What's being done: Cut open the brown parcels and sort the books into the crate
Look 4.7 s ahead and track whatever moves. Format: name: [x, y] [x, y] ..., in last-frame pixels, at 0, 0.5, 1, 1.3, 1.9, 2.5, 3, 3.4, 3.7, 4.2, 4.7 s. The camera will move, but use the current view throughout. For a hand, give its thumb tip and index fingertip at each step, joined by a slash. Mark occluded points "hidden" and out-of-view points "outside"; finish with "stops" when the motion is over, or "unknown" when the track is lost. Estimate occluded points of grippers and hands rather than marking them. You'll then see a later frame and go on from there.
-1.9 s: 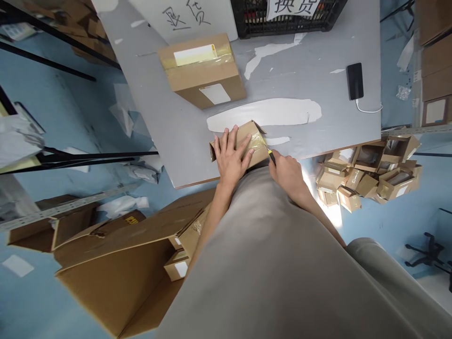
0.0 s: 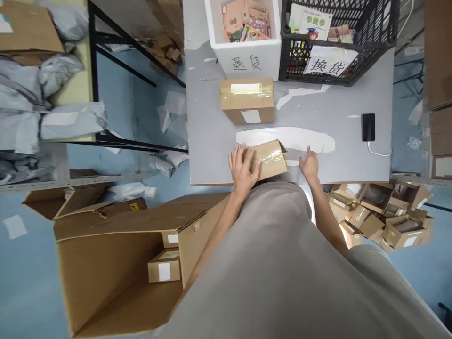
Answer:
small brown cardboard parcel: [264, 160] [264, 163] [266, 162] [265, 163] [264, 165] [278, 159] [266, 165] [265, 165] [266, 168] [265, 160] [264, 163]
yellow and black utility knife: [308, 153] [318, 160] stops
left hand: [260, 162]/[255, 150] [260, 163]/[253, 151] [260, 163]/[254, 150] [258, 164]/[251, 151] [242, 164]/[236, 150] [259, 152]/[262, 153] [253, 169]/[238, 153] [253, 176]/[234, 158] [254, 179]/[246, 160] [260, 175]/[255, 168] [257, 174]/[246, 160]
right hand: [301, 158]/[305, 150] [285, 165]/[283, 152] [289, 166]/[283, 150] [289, 163]/[287, 152] [276, 160]/[284, 145] [314, 157]/[313, 152] unknown

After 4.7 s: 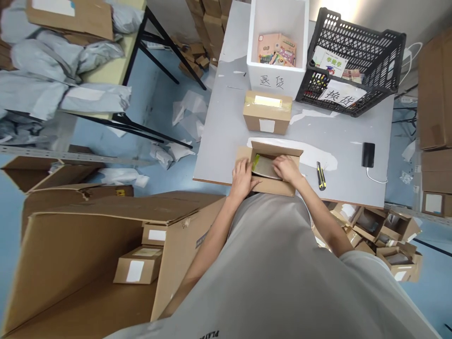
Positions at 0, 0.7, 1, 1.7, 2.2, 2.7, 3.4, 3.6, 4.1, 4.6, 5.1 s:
small brown cardboard parcel: [273, 169] [278, 167] [276, 167] [276, 170] [274, 182] [274, 182] hidden hidden hidden hidden hidden
green children's picture book: [266, 167] [284, 168] [287, 166] [285, 130] [293, 143] [299, 134] [267, 169] [283, 161] [300, 162] [297, 167] [272, 155]
white foam wrapping sheet: [268, 167] [281, 168] [281, 167] [269, 124] [277, 132] [296, 127] [241, 149] [245, 160] [237, 159] stops
left hand: [263, 179]/[255, 164] [263, 168]/[270, 171] [265, 166]/[270, 170] [240, 151]/[239, 148] [254, 158]/[253, 152] [275, 165]/[272, 150] [246, 152]/[252, 155] [243, 154]/[246, 159] [257, 160]/[263, 156] [267, 161]/[268, 166] [270, 156]/[277, 159]
right hand: [275, 165]/[271, 167] [296, 175]/[292, 169] [305, 173]/[297, 163] [304, 171]/[301, 163] [297, 156]/[296, 147] [281, 163]/[279, 153] [288, 159]/[283, 162] [298, 156]/[295, 159] [312, 155]/[305, 156] [308, 156]/[301, 153] [303, 163]/[304, 154]

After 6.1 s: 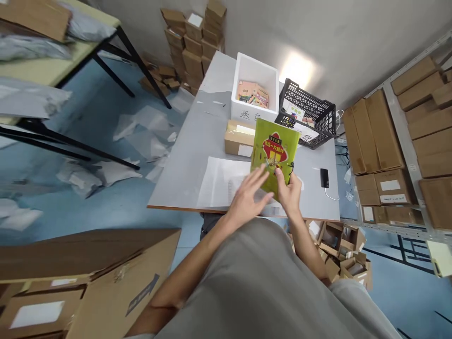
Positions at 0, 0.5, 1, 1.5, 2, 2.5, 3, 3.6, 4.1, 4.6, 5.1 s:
green children's picture book: [273, 157] [265, 169] [276, 158] [266, 168] [265, 156] [280, 166] [273, 163] [269, 169] [261, 157] [264, 156] [266, 150]
left hand: [270, 190]/[267, 171] [252, 181]/[248, 176] [272, 194]/[277, 180] [253, 173]/[251, 172] [269, 172]/[265, 170] [259, 174]/[256, 169] [265, 181]/[260, 183] [254, 177]/[243, 164] [248, 174]/[243, 166] [253, 173]/[246, 165] [267, 175]/[261, 170]
right hand: [275, 170]/[272, 171] [279, 174]/[274, 172] [274, 174]/[270, 171] [283, 173]/[276, 174] [279, 167]/[279, 160] [292, 168]/[285, 165] [286, 172]/[288, 162] [285, 175]/[279, 170] [280, 187]/[275, 169] [282, 183]/[277, 168] [266, 174]/[269, 160]

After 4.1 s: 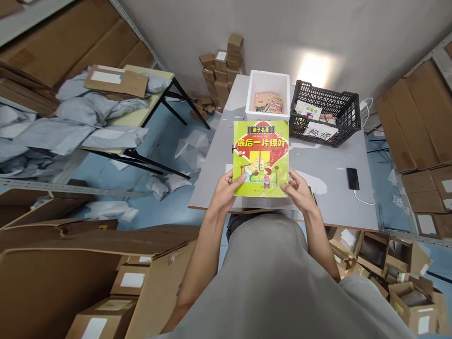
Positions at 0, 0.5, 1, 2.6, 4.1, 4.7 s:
green children's picture book: [261, 158] [264, 157] [266, 151] [286, 164] [272, 164] [288, 152]
left hand: [249, 175]/[249, 169] [253, 174]/[251, 167] [267, 175]/[265, 171] [277, 176]/[275, 167] [243, 149]/[251, 155] [300, 174]/[303, 155]
right hand: [278, 187]/[276, 169] [280, 183]/[278, 168] [267, 175]/[273, 161] [290, 165]/[285, 165] [294, 160]/[287, 163] [296, 154]/[293, 152]

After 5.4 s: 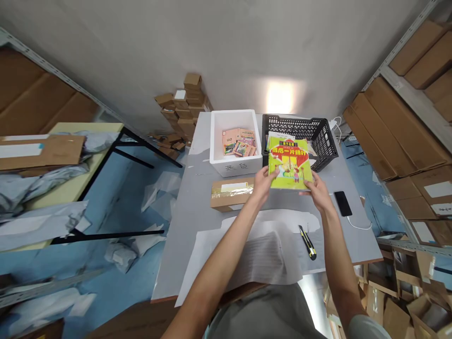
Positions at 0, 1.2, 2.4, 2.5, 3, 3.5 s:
green children's picture book: [290, 163] [299, 140] stops
white foam wrapping sheet: [251, 259] [253, 263] outside outside outside [224, 291]
left hand: [283, 167]/[278, 166] [218, 275]/[213, 262] outside/[221, 296] outside/[237, 330] outside [172, 318]/[177, 294]
right hand: [303, 176]/[305, 166] [287, 255]/[289, 252] outside outside outside/[231, 324] [289, 279]/[268, 264]

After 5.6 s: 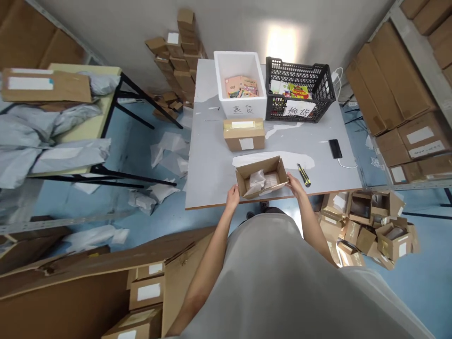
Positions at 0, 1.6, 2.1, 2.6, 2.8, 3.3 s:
small brown cardboard parcel: [262, 179] [421, 255] [393, 236] hidden hidden hidden
left hand: [238, 181]/[243, 186] [403, 238]/[396, 240] [361, 222]/[351, 221] [309, 207]/[304, 201] [271, 206]/[270, 199] [193, 232]/[197, 231]
right hand: [286, 170]/[281, 175] outside/[436, 267] [408, 229]/[391, 226] [346, 192]/[334, 189] [309, 190]/[301, 188] [226, 193]/[228, 193]

